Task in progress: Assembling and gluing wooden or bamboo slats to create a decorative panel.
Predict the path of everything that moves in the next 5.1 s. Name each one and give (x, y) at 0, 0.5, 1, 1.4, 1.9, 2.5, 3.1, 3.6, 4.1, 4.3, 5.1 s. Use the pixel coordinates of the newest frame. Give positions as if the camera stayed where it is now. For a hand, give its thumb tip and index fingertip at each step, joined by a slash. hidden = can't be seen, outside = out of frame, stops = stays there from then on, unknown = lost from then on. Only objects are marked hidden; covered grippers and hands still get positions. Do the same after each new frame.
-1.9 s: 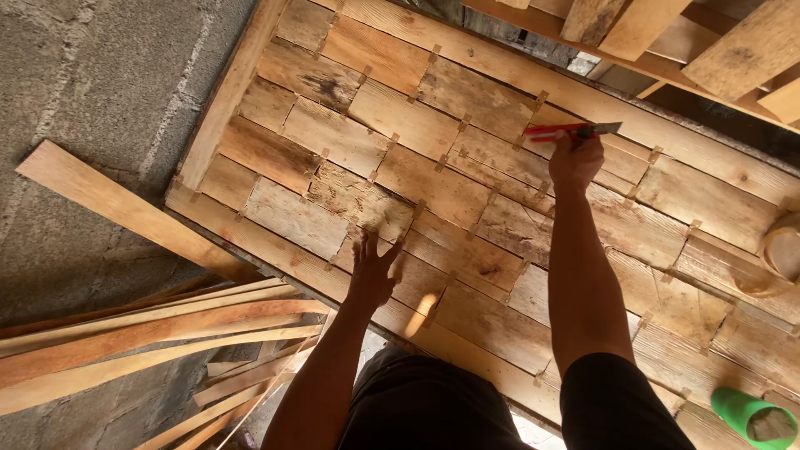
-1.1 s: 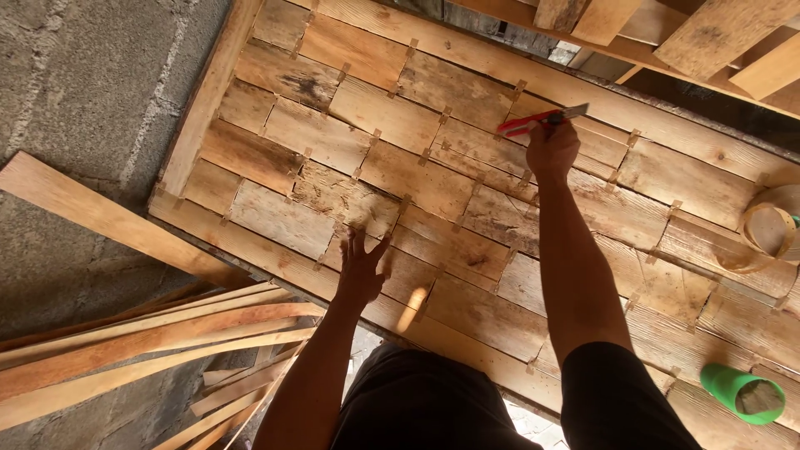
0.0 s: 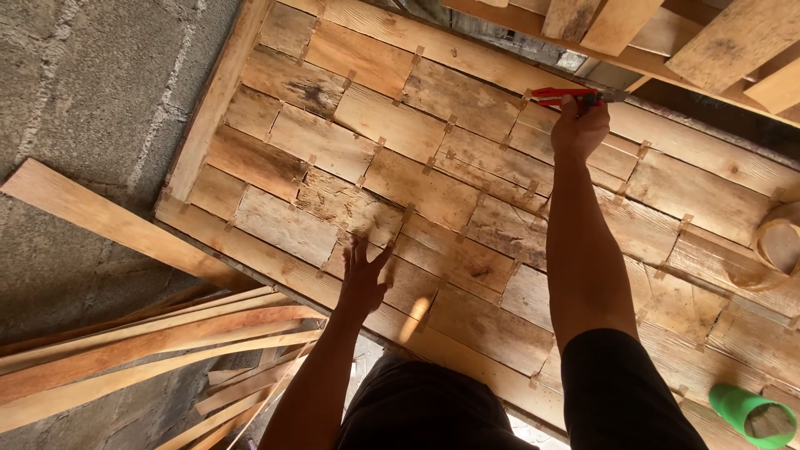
red utility knife: (576, 96) (561, 85) (559, 96) (557, 110) (684, 157) (689, 153) (695, 169) (692, 163) (692, 168) (695, 168) (715, 174)
right hand: (569, 94)/(581, 99) (550, 85)/(559, 90) (554, 95)/(566, 100) (546, 111)/(558, 113) (678, 151)/(683, 161) (687, 151)/(708, 160) (685, 161)/(692, 165) (679, 159)/(694, 165) (682, 164)/(697, 169) (686, 164)/(698, 169) (702, 165)/(718, 171)

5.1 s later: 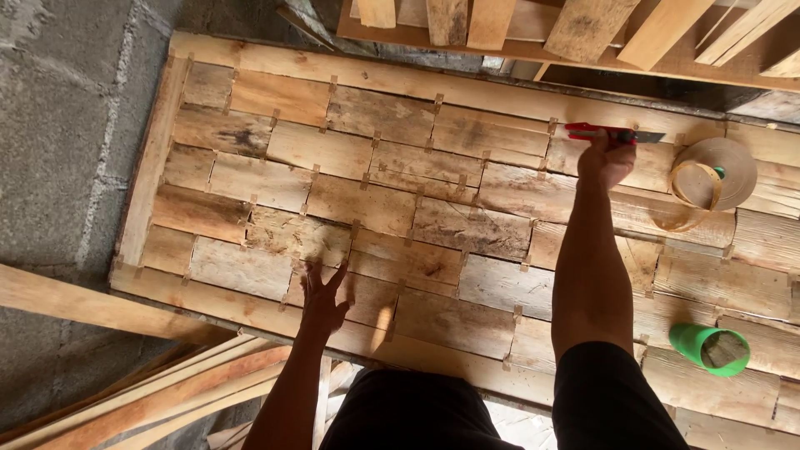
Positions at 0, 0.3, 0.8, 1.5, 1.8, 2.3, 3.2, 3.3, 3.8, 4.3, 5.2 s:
red utility knife: (614, 134) (596, 156) (583, 163) (583, 178) (586, 182) (586, 180) (552, 169) (535, 166) (523, 164) (508, 187) (506, 189)
right hand: (601, 128)/(616, 131) (585, 158)/(590, 157) (578, 162)/(586, 163) (577, 174)/(584, 180) (573, 177)/(578, 184) (573, 178)/(580, 182) (551, 165)/(556, 168) (525, 167)/(530, 169) (518, 163)/(524, 164) (499, 188)/(508, 189) (492, 186)/(500, 181)

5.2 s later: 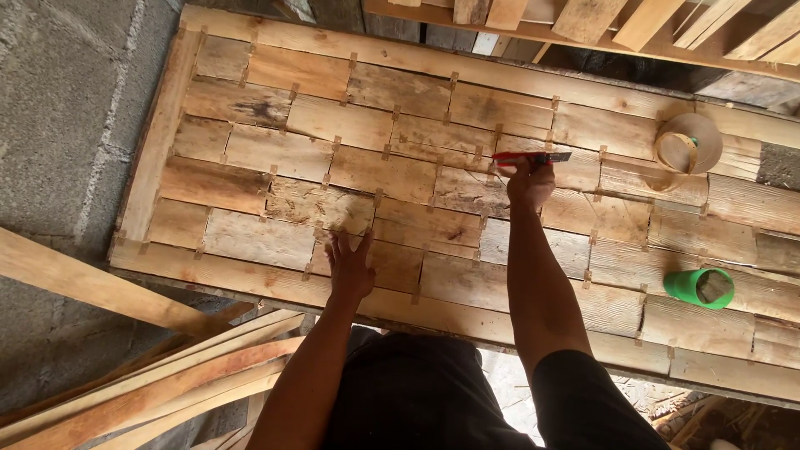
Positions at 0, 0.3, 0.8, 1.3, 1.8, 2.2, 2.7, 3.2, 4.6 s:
red utility knife: (531, 157) (516, 147) (532, 159) (537, 187) (526, 210) (528, 203) (524, 201) (520, 199) (533, 207)
left hand: (379, 270)/(368, 228) (378, 269)/(368, 228) (379, 269)/(369, 229) (375, 266)/(368, 228) (374, 269)/(369, 237) (380, 288)/(370, 254) (420, 303)/(399, 268) (454, 322)/(450, 286) (461, 317)/(452, 280)
right hand: (519, 155)/(525, 151) (504, 144)/(514, 145) (523, 154)/(527, 155) (526, 184)/(532, 188) (514, 205)/(518, 206) (518, 199)/(526, 200) (511, 200)/(519, 199) (515, 200)/(523, 198) (524, 208)/(531, 207)

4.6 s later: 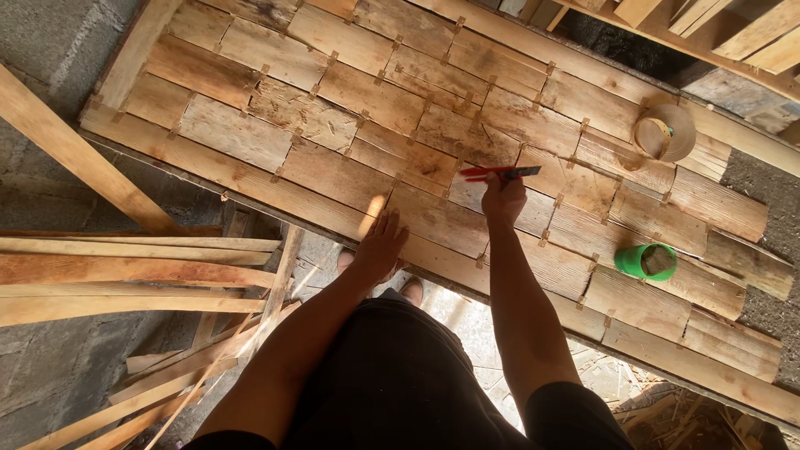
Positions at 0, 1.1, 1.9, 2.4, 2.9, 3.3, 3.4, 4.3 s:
red utility knife: (500, 172) (483, 190) (479, 194) (478, 184) (478, 186) (468, 198) (495, 197) (537, 213)
left hand: (409, 264)/(407, 225) (408, 264)/(405, 222) (412, 278)/(422, 240) (412, 280)/(422, 238) (412, 286)/(421, 239) (415, 287)/(422, 239) (419, 287)/(424, 240) (444, 295)/(457, 248)
right hand: (491, 171)/(498, 173) (472, 189)/(481, 191) (469, 196)/(478, 198) (471, 183)/(480, 186) (475, 185)/(482, 189) (468, 198)/(474, 201) (486, 196)/(490, 199) (529, 209)/(534, 211)

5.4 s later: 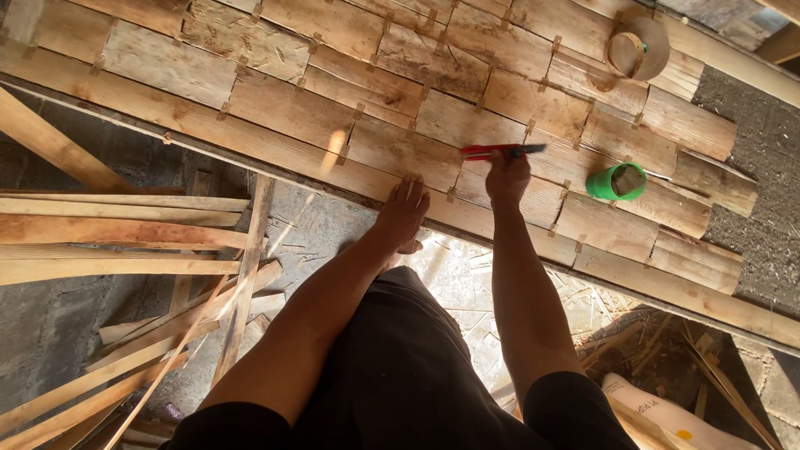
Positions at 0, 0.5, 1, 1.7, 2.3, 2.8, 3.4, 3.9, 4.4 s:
red utility knife: (502, 151) (491, 180) (495, 184) (491, 188) (508, 195) (499, 184) (501, 197) (510, 185) (521, 148)
left hand: (420, 248)/(427, 192) (416, 249)/(425, 192) (410, 251)/(424, 194) (400, 255)/(411, 202) (396, 252)/(404, 201) (396, 253)/(403, 203) (395, 254)/(400, 203) (409, 243)/(404, 199) (419, 244)/(411, 200)
right hand: (496, 150)/(502, 149) (480, 182)/(486, 181) (485, 184)/(490, 184) (486, 188)/(492, 185) (494, 195)/(499, 194) (494, 183)/(501, 181) (491, 196)/(499, 198) (497, 183)/(506, 184) (508, 145)/(514, 143)

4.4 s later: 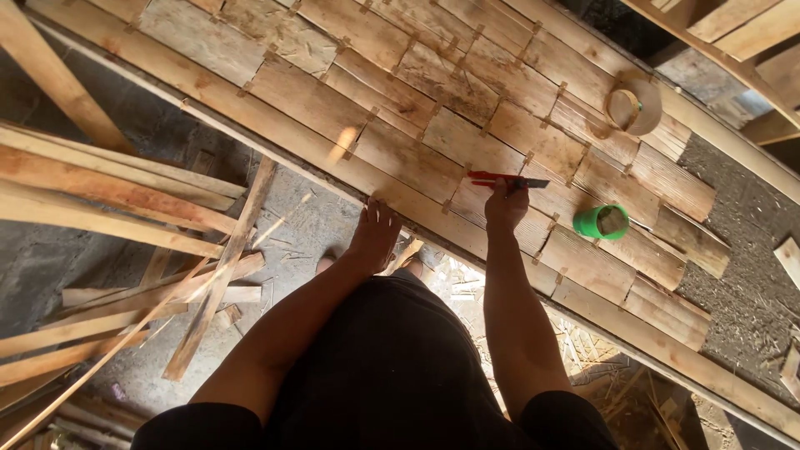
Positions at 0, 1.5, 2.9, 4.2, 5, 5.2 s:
red utility knife: (509, 181) (534, 217) (537, 195) (540, 214) (540, 191) (541, 186)
left hand: (392, 255)/(392, 211) (426, 271)/(444, 218) (428, 275)/(441, 219) (430, 277)/(440, 221) (439, 271)/(443, 225) (441, 268)/(444, 226)
right hand: (497, 176)/(503, 176) (530, 216)/(533, 216) (536, 193)/(540, 196) (530, 210)/(535, 211) (538, 190)/(545, 194) (539, 185)/(548, 188)

